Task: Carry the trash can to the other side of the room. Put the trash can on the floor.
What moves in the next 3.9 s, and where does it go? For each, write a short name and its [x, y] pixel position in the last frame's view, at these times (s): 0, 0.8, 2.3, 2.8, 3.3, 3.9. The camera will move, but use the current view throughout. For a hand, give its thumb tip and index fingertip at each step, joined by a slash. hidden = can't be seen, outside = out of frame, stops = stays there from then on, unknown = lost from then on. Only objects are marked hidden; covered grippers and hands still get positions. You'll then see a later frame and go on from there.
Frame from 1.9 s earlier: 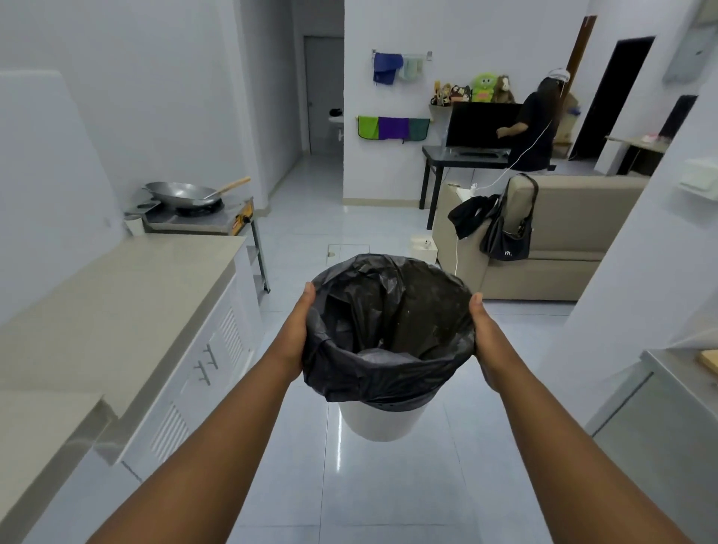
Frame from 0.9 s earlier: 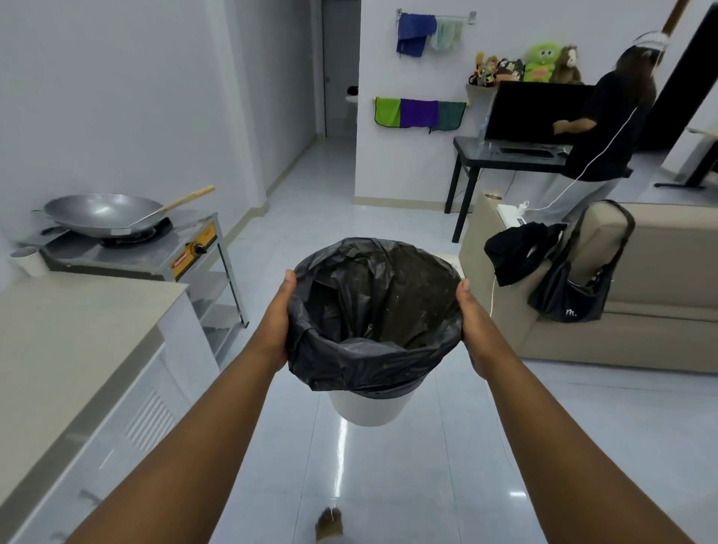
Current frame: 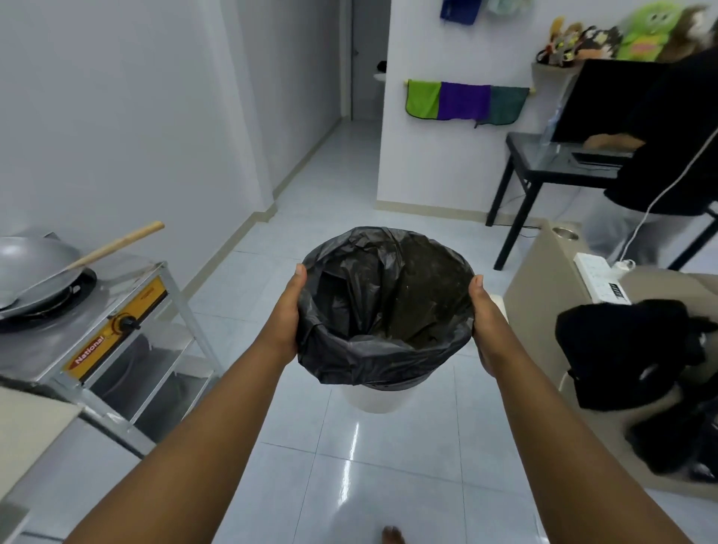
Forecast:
white trash can with black liner: [385, 315] [352, 184] [222, 175] [220, 231] [237, 279] [243, 289]
left hand: [305, 263]/[343, 271] [302, 153]/[322, 160] [188, 168]/[196, 173] [196, 226]/[198, 241] [216, 280]/[219, 288] [226, 299]/[236, 312]
right hand: [474, 273]/[453, 273] [393, 147]/[387, 159] [233, 143]/[230, 159] [221, 207]/[220, 217] [239, 259]/[237, 264] [251, 263]/[257, 275]

